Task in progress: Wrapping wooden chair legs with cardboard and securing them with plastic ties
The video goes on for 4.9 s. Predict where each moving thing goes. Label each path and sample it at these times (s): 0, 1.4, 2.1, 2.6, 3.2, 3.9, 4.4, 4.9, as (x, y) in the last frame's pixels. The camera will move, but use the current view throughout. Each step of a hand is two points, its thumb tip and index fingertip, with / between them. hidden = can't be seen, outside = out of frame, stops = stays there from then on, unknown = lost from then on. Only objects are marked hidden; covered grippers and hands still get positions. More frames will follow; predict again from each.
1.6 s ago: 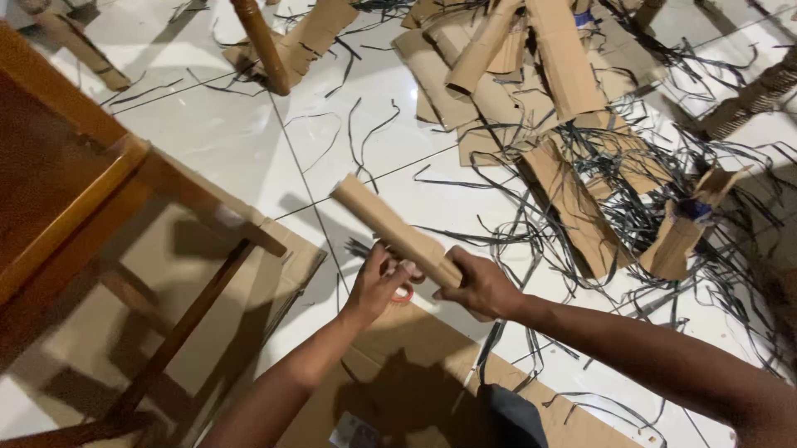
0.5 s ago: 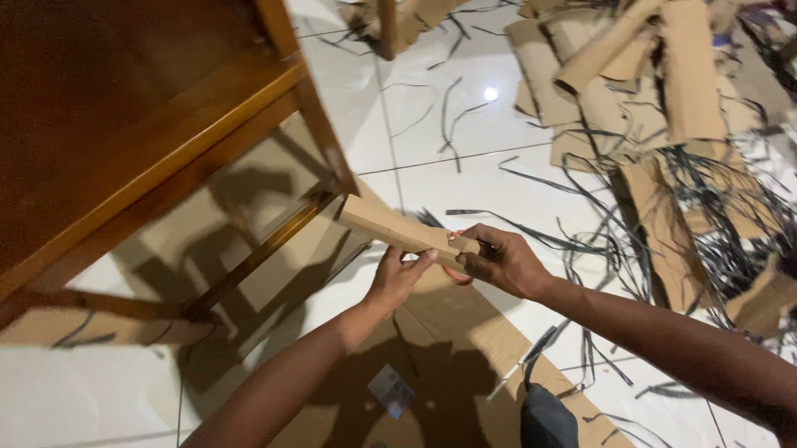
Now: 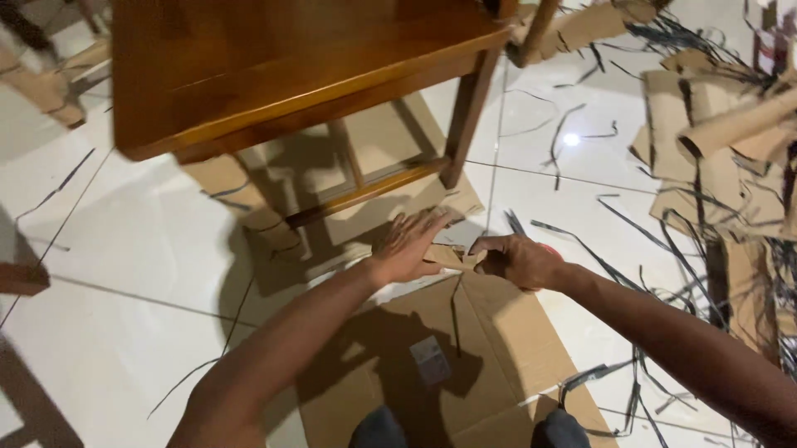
folded brown cardboard strip: (438, 255) (368, 211) (376, 200) (371, 190) stops
left hand: (440, 266)/(450, 213) (346, 235)/(336, 216) (344, 223)/(346, 195) (332, 218)/(338, 183) (344, 215)/(335, 198) (341, 211)/(337, 201) (342, 205)/(337, 196) (345, 213)/(339, 193)
right hand: (484, 272)/(473, 265) (397, 208)/(395, 188) (404, 185)/(406, 178) (395, 183)/(394, 163) (394, 195)/(383, 171) (396, 195)/(397, 180) (400, 195)/(396, 174) (381, 195)/(388, 171)

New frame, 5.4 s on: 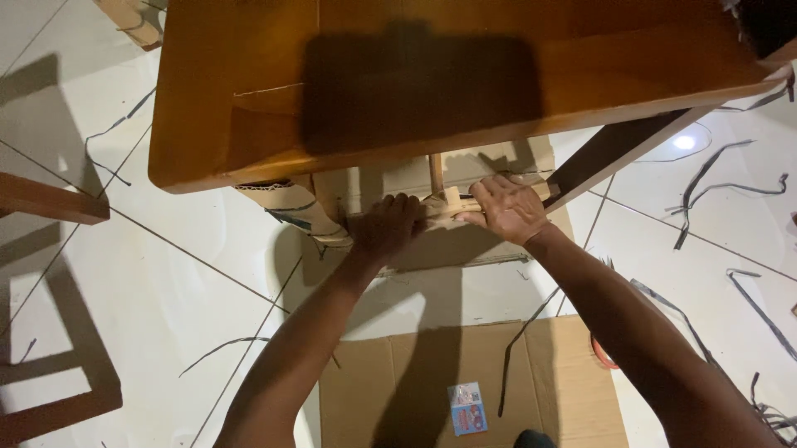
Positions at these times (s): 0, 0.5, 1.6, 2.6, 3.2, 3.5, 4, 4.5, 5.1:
folded brown cardboard strip: (448, 208) (451, 205) (454, 206) (430, 221) (442, 227) stops
black plastic tie: (512, 345) (512, 345) (512, 345) (512, 345) (524, 336) (534, 334) (543, 327) (541, 321) (536, 293)
left hand: (420, 220)/(411, 212) (433, 219)/(416, 207) (427, 219)/(415, 211) (498, 222)/(501, 191) (506, 229)/(506, 210) (509, 227)/(511, 212) (504, 228)/(500, 220) (517, 231)/(508, 218) (516, 228)/(507, 218)
right hand: (460, 217)/(477, 196) (467, 216)/(482, 194) (482, 219)/(500, 196) (503, 223)/(510, 230) (534, 320)/(531, 311) (538, 316)/(540, 315) (535, 324)/(549, 325) (541, 336)/(551, 328) (540, 271)/(539, 265)

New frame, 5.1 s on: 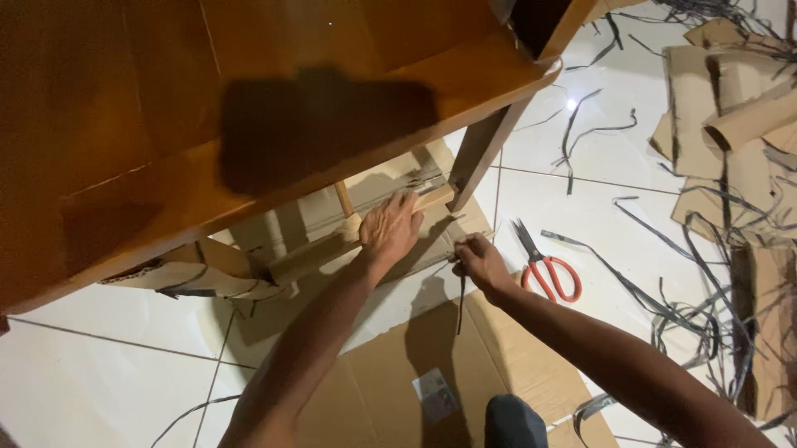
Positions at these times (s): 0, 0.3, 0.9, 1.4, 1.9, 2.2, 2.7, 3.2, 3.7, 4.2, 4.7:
black plastic tie: (461, 268) (433, 244) (431, 235) (431, 231) (440, 219) (435, 202) (432, 208) (431, 218) (432, 204) stops
left hand: (420, 215)/(410, 208) (420, 216)/(410, 207) (422, 217)/(409, 200) (426, 210)/(420, 194) (422, 214)/(415, 201) (421, 212)/(417, 205) (420, 194)/(416, 207) (424, 198)/(416, 213) (428, 208)/(429, 206) (425, 203)/(427, 200) (425, 201)/(428, 200)
right hand: (455, 247)/(456, 242) (444, 214)/(443, 208) (426, 219)/(432, 215) (433, 209)/(440, 208) (444, 222)/(446, 230) (445, 211)/(445, 218) (446, 220)/(431, 214) (438, 223)/(440, 228) (436, 213)/(444, 215) (436, 207)/(441, 203) (434, 210)/(428, 214)

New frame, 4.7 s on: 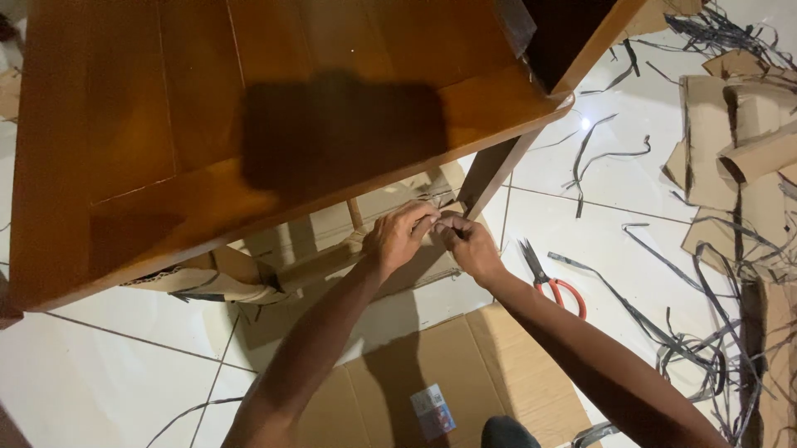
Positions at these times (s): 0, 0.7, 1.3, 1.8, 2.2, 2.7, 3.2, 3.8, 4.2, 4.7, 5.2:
left hand: (434, 217)/(436, 216) (433, 228)/(436, 217) (429, 219)/(434, 217) (413, 201)/(414, 201) (420, 199)/(421, 201) (414, 203)/(417, 201) (429, 221)/(415, 218) (432, 213)/(429, 218) (436, 211)/(433, 216) (439, 211)/(436, 209) (438, 212)/(440, 210)
right hand: (442, 226)/(436, 229) (445, 219)/(447, 227) (445, 219)/(437, 226) (449, 242)/(445, 239) (446, 236)/(438, 227) (446, 242)/(439, 235) (448, 242)/(445, 244) (454, 233)/(448, 225) (449, 244)/(451, 249) (453, 232)/(450, 222) (445, 229)/(443, 224)

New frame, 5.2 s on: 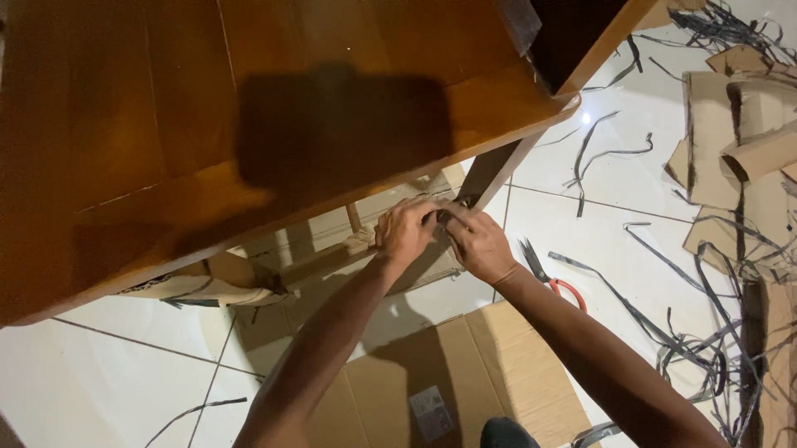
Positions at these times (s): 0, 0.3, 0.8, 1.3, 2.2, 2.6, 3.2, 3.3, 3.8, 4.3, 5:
black plastic tie: (442, 212) (447, 214) (444, 213) (443, 213) (441, 213) (444, 215) (442, 220) (442, 220) (444, 221) (447, 223) (448, 227)
left hand: (438, 210)/(440, 208) (439, 213)/(437, 211) (437, 216)/(435, 212) (436, 217)/(435, 212) (428, 215)/(434, 211) (435, 216)/(437, 213) (428, 209)/(426, 207) (429, 209)/(427, 208) (428, 209)/(427, 204) (418, 208)/(397, 192) (413, 230)/(400, 222)
right hand: (446, 227)/(444, 222) (450, 216)/(450, 214) (447, 216)/(445, 214) (448, 216)/(447, 214) (449, 215)/(440, 216) (444, 216)/(438, 216) (453, 238)/(450, 240) (449, 238)/(450, 243) (447, 248)/(450, 253) (455, 269)/(459, 265) (450, 310)/(451, 309)

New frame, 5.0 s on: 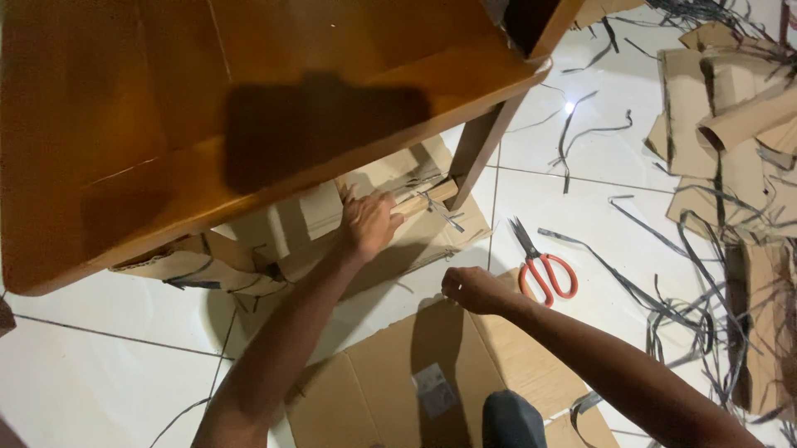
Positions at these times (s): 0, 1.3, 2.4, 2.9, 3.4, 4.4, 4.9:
black plastic tie: hidden hidden (643, 288) (558, 247) (486, 282) (456, 277) (451, 285)
left hand: (404, 215)/(392, 208) (400, 223)/(378, 217) (456, 260)/(462, 243) (516, 279)/(518, 247) (483, 271)/(472, 271) (444, 254)/(442, 245) (433, 279)/(436, 271)
right hand: (445, 292)/(446, 291) (626, 373)/(629, 376) (643, 305)/(639, 298) (586, 242)/(569, 228) (491, 275)/(483, 265) (455, 285)/(458, 289) (447, 300)/(445, 299)

